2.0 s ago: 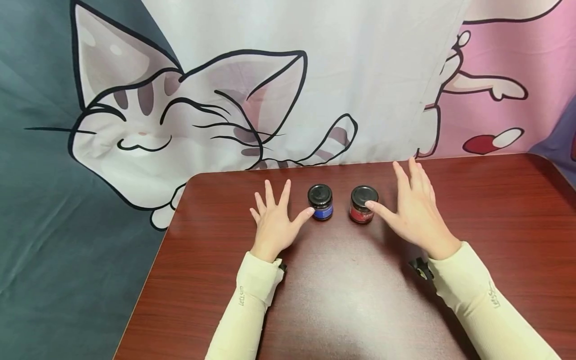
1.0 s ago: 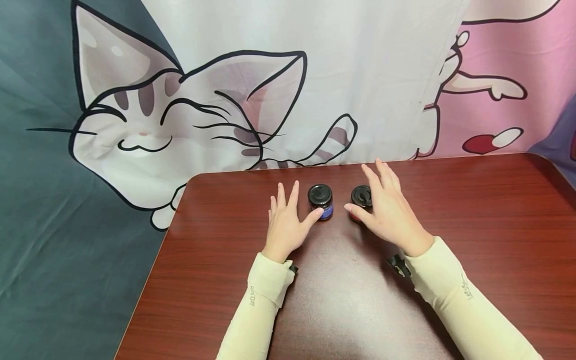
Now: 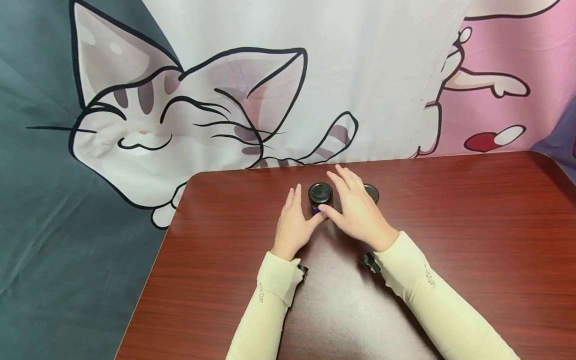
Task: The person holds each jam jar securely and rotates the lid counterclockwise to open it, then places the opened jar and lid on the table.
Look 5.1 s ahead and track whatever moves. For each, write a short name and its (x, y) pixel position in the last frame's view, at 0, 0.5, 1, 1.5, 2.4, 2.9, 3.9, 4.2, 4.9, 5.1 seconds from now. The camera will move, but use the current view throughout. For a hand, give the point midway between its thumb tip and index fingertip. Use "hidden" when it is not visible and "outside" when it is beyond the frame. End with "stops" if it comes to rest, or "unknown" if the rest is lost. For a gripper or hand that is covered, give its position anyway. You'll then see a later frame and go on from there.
glass jam jar with blue label: (320, 205) (320, 205) (320, 205) (320, 205) (317, 206) (316, 206) (309, 203) stops
right hand: (324, 190) (317, 191) (311, 193) (310, 196) (314, 194) (314, 195) (310, 190) stops

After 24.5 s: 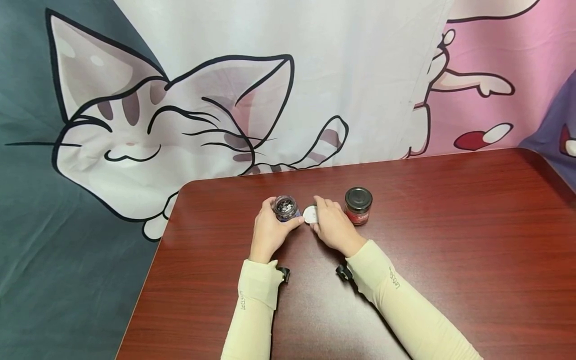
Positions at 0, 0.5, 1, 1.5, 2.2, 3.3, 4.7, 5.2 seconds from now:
left hand: (288, 208) (284, 204) (283, 201) (281, 198) (282, 197) (295, 196) (336, 198) (343, 202)
right hand: (313, 211) (312, 207) (315, 203) (318, 200) (328, 194) (349, 187) (358, 190) (356, 191)

